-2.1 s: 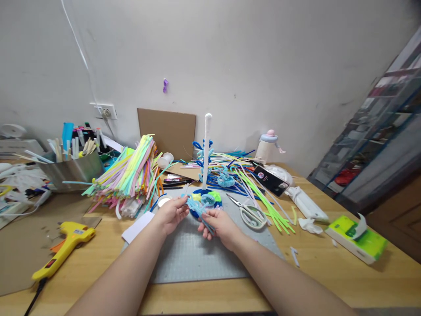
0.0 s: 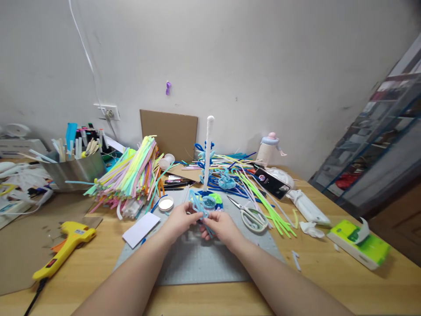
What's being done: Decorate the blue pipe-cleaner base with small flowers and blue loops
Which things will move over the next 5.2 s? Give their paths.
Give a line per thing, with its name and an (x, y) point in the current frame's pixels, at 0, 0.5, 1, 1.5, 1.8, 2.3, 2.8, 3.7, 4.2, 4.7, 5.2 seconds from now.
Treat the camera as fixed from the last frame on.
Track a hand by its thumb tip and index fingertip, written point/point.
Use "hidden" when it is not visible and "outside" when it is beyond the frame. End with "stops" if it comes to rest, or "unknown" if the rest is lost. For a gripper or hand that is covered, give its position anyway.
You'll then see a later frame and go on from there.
left hand: (204, 212)/(199, 212) (189, 196)/(189, 198) (185, 194)/(183, 199) (191, 196)/(189, 196) (210, 215)/(203, 219) (209, 216)/(206, 218) (209, 219)/(206, 218) (209, 218)/(208, 214) (210, 217)/(208, 215) (208, 216)/(207, 217) (205, 218)/(206, 220)
right hand: (200, 218)/(201, 223) (203, 218)/(206, 224) (203, 214)/(205, 222) (206, 213)/(208, 221) (207, 212)/(207, 221) (207, 213)/(209, 214) (207, 214)/(210, 217) (208, 212)/(210, 215) (208, 212)/(210, 214) (205, 212)/(204, 221) (205, 212)/(206, 221)

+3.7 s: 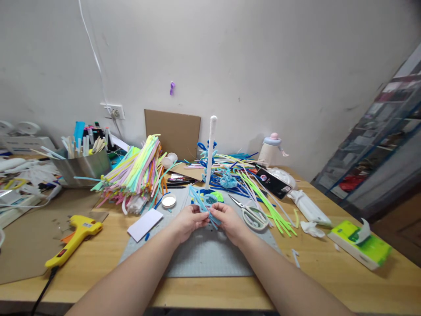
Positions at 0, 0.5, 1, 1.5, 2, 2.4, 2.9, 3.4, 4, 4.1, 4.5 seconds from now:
left hand: (211, 214)/(209, 210) (211, 213)/(209, 211) (209, 213)/(208, 213) (206, 214)/(207, 216) (191, 193)/(190, 193) (192, 192)/(193, 193) (195, 196)/(198, 194) (203, 203)/(205, 204) (190, 191)/(190, 191) (189, 191)/(189, 192) (194, 194)/(192, 189)
right hand: (209, 208)/(211, 211) (209, 209)/(212, 210) (206, 209)/(205, 217) (206, 209)/(207, 217) (207, 211)/(209, 221) (207, 211)/(209, 220) (207, 210)/(208, 219) (207, 211)/(210, 221) (208, 210)/(211, 220) (208, 210)/(210, 219) (210, 206)/(211, 215)

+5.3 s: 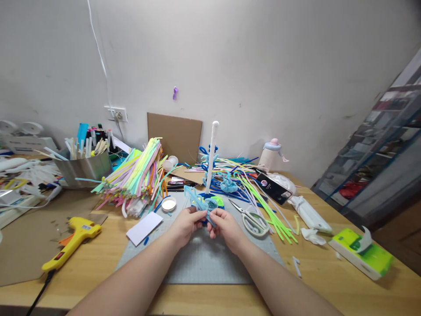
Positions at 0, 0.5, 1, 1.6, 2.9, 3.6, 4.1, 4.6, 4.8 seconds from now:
left hand: (208, 212)/(205, 215) (208, 213)/(208, 214) (206, 209)/(204, 209) (207, 211)/(206, 209) (207, 210)/(206, 209) (209, 212)/(208, 211) (214, 218)/(213, 216) (211, 216)/(211, 215) (208, 218)/(209, 217)

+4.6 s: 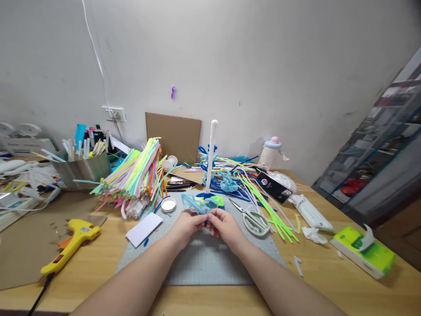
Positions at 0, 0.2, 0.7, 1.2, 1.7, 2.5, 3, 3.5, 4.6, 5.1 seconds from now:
light blue pipe-cleaner loop bundle: (198, 207) (200, 209) (206, 210) (203, 211) (200, 211) (201, 210) (202, 212) (207, 207) stops
left hand: (210, 216)/(210, 216) (208, 218)/(209, 218) (213, 218)/(213, 209) (211, 216)/(212, 218) (209, 216)/(211, 218) (202, 206)/(202, 207) (202, 207)/(200, 209) (212, 215)/(208, 215) stops

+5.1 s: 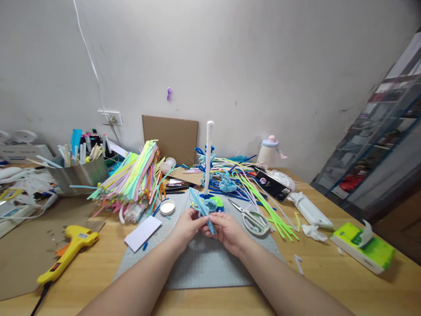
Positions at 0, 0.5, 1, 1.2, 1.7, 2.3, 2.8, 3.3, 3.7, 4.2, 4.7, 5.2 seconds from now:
left hand: (211, 216)/(208, 216) (208, 213)/(205, 215) (210, 215)/(207, 219) (210, 215)/(207, 221) (210, 215)/(204, 210) (187, 195)/(186, 193) (189, 201)/(187, 203) stops
right hand: (209, 216)/(205, 219) (208, 215)/(205, 217) (209, 216)/(207, 214) (209, 215)/(209, 215) (210, 215)/(205, 216) (206, 217)/(207, 220) (215, 212)/(213, 214) (216, 210)/(213, 209) (217, 209)/(216, 204) (220, 206)/(216, 201) (222, 203)/(220, 202) (223, 201)/(221, 198)

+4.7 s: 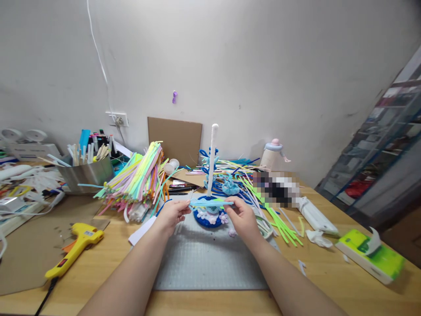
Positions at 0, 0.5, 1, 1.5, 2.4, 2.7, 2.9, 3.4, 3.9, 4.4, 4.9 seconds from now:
left hand: (193, 202)/(191, 204) (192, 201)/(190, 204) (192, 200)/(190, 205) (193, 201)/(191, 205) (192, 199)/(190, 203) (192, 200)/(190, 203) (193, 201)/(190, 204) (190, 201)/(188, 202) (189, 202)/(187, 203) (206, 209)/(206, 203) (210, 214)/(206, 223)
right hand: (225, 205)/(224, 205) (227, 203)/(224, 200) (223, 210)/(222, 211) (218, 214)/(213, 203) (218, 209)/(221, 213) (217, 213)/(217, 212) (219, 212)/(214, 211) (219, 212)/(212, 211) (218, 214)/(214, 218) (216, 213)/(213, 217) (211, 218)/(204, 228)

